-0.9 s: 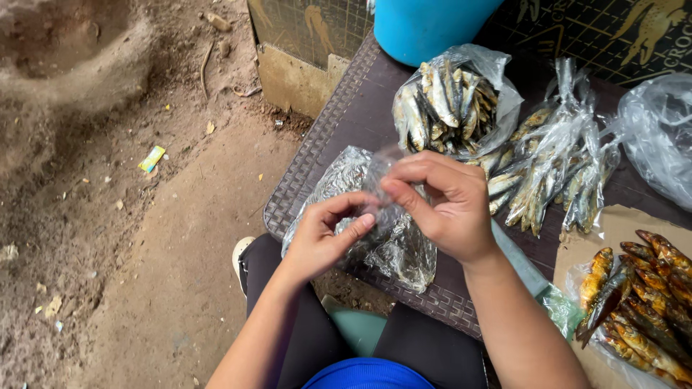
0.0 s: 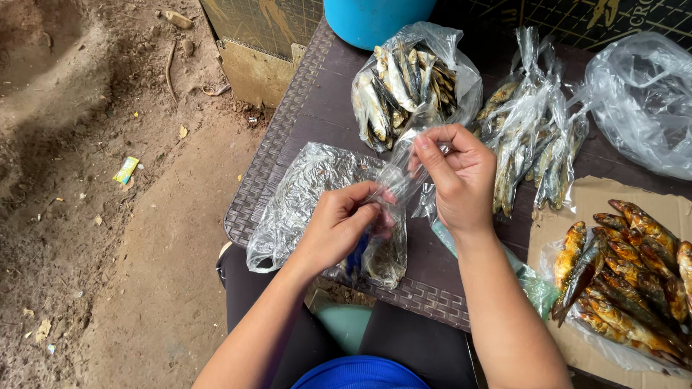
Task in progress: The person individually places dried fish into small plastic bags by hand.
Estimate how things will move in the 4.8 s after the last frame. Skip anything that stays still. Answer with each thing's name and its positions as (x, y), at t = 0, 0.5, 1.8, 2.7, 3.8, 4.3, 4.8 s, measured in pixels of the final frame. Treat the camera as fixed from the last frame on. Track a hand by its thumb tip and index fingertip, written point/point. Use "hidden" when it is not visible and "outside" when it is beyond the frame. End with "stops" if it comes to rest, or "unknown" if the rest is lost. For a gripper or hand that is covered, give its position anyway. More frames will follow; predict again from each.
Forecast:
small clear plastic bag with dried fish: (386, 200) (377, 200) (330, 209) (351, 202) (334, 233) (302, 252) (338, 223)
left hand: (379, 204)/(394, 200) (363, 196)/(378, 210) (311, 204)/(312, 216) (336, 224)/(343, 200) (363, 196)/(364, 189) (347, 208)/(342, 217) (334, 226)/(325, 223)
right hand: (420, 141)/(418, 142) (413, 149)/(411, 153) (395, 167)/(398, 164) (402, 174)/(404, 168) (362, 191)/(355, 169) (368, 203)/(363, 210) (358, 214)/(352, 210)

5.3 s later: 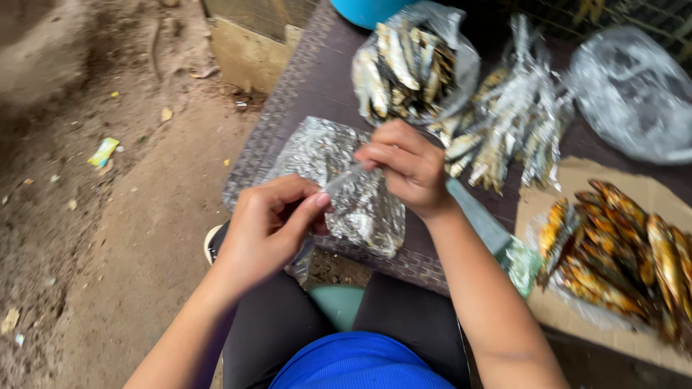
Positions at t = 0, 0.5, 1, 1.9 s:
small clear plastic bag with dried fish: (322, 203) (324, 208) (343, 209) (374, 212)
left hand: (324, 200)/(327, 209) (319, 198)/(323, 198) (396, 151)/(388, 146) (372, 201)/(366, 200)
right hand: (373, 154)/(360, 151) (343, 137)/(340, 138) (356, 193)/(345, 186) (381, 179)/(375, 181)

